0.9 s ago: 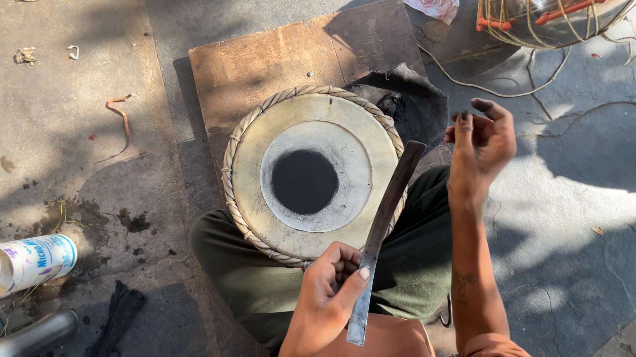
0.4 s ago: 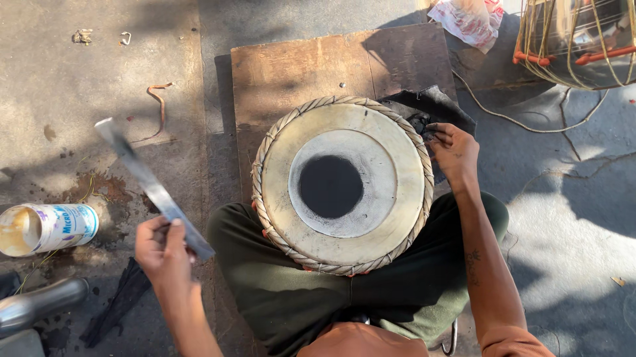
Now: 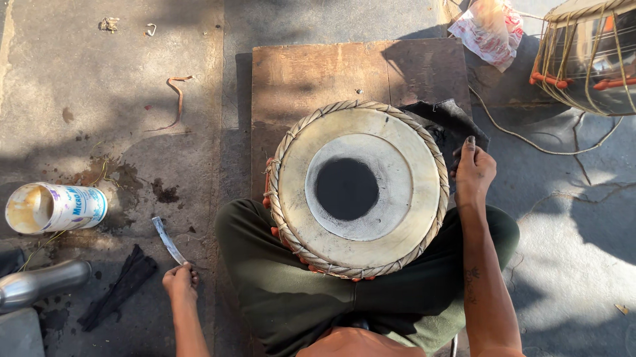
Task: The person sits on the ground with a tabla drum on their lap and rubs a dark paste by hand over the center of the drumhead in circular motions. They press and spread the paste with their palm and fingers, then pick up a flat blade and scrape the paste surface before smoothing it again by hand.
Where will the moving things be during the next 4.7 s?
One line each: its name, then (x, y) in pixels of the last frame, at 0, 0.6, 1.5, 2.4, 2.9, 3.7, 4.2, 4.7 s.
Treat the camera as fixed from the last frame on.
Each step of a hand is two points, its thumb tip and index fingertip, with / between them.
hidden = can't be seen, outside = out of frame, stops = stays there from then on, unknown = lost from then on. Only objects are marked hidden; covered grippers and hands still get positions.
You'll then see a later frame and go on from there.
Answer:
black cloth holding dark paste: (447, 124) (447, 124) (447, 138) (452, 140) (464, 167) (430, 153) stops
left hand: (183, 250)/(180, 254) (226, 238)/(209, 236) (260, 211)/(248, 191) (301, 214)/(269, 190) (306, 210)/(272, 186) (311, 205)/(276, 182) stops
right hand: (470, 138)/(456, 156) (453, 152)/(455, 130) (449, 120)/(470, 91) (441, 131)/(450, 116) (446, 146)/(447, 138) (405, 224)/(397, 185) (362, 225)/(360, 184) (348, 221)/(339, 185)

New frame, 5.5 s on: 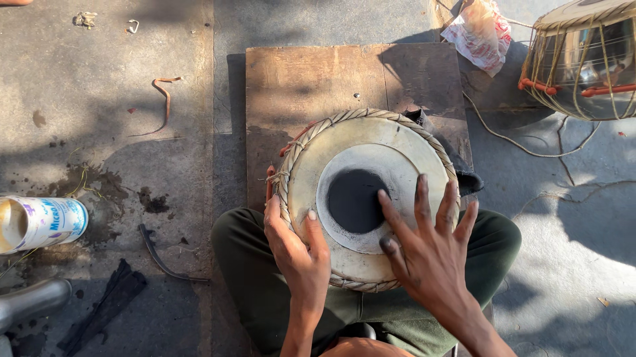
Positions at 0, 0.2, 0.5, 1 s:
right hand: (375, 235)/(371, 196) (357, 250)/(347, 212) (374, 230)/(372, 192) (371, 238)/(377, 193)

